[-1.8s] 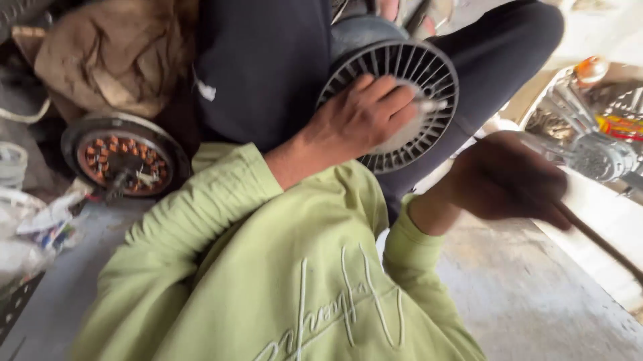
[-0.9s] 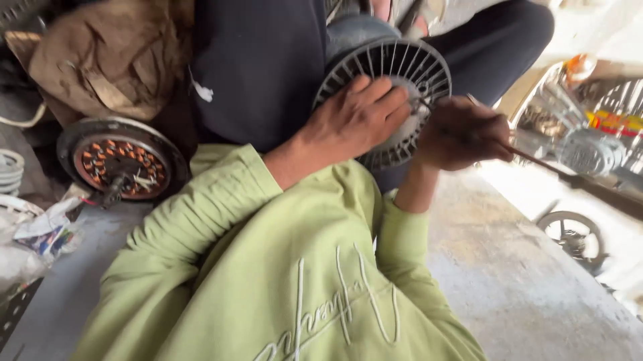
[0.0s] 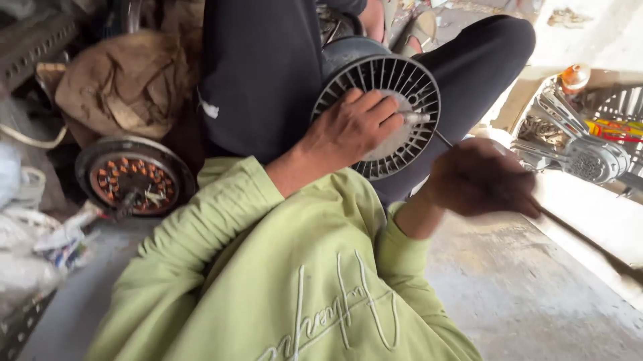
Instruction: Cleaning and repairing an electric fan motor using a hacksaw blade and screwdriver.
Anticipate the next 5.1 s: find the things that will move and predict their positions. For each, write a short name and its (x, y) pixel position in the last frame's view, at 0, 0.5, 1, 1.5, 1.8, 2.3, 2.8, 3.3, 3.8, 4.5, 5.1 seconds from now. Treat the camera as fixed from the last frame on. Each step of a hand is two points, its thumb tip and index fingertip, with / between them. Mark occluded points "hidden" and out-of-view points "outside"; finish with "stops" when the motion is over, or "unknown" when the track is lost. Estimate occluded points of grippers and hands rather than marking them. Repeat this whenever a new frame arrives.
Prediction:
long screwdriver: (543, 211) (534, 182) (537, 150) (539, 156) (540, 168) (550, 160) (551, 212) (544, 180) (536, 163) (536, 179) (527, 142)
left hand: (384, 129)/(391, 122) (384, 125)/(394, 118) (384, 124)/(392, 118) (384, 121)/(388, 116) (384, 119)/(389, 113) (385, 121)/(399, 110) (384, 119)/(389, 114) (388, 122)/(401, 111) (394, 118)/(398, 113) (391, 122)/(393, 119) (389, 122)/(392, 113)
right hand: (506, 189)/(499, 165) (521, 179)/(511, 170) (510, 163)/(492, 149) (505, 158)/(485, 142) (512, 171)/(501, 153) (535, 170)/(485, 155) (530, 190)/(523, 177) (532, 166)/(538, 162) (516, 147)/(501, 132) (515, 168)/(481, 148) (504, 153)/(475, 140)

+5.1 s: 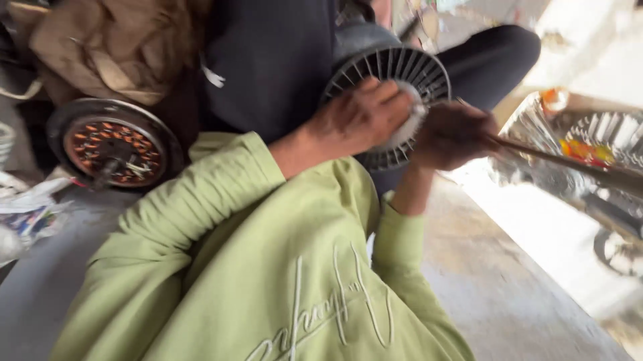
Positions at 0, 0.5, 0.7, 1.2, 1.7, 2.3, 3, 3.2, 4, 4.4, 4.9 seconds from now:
long screwdriver: (532, 151) (545, 135) (569, 153) (569, 187) (556, 177) (529, 164) (544, 194) (548, 203) (550, 215) (537, 142) (552, 149)
right hand: (507, 160)/(482, 144) (517, 139)/(499, 124) (556, 158)/(550, 131) (567, 199)/(527, 172) (563, 191)/(522, 165) (511, 175)/(529, 166) (537, 198)/(560, 183) (531, 196)/(554, 192) (524, 194)/(539, 179) (534, 148)/(532, 127) (532, 161)/(540, 134)

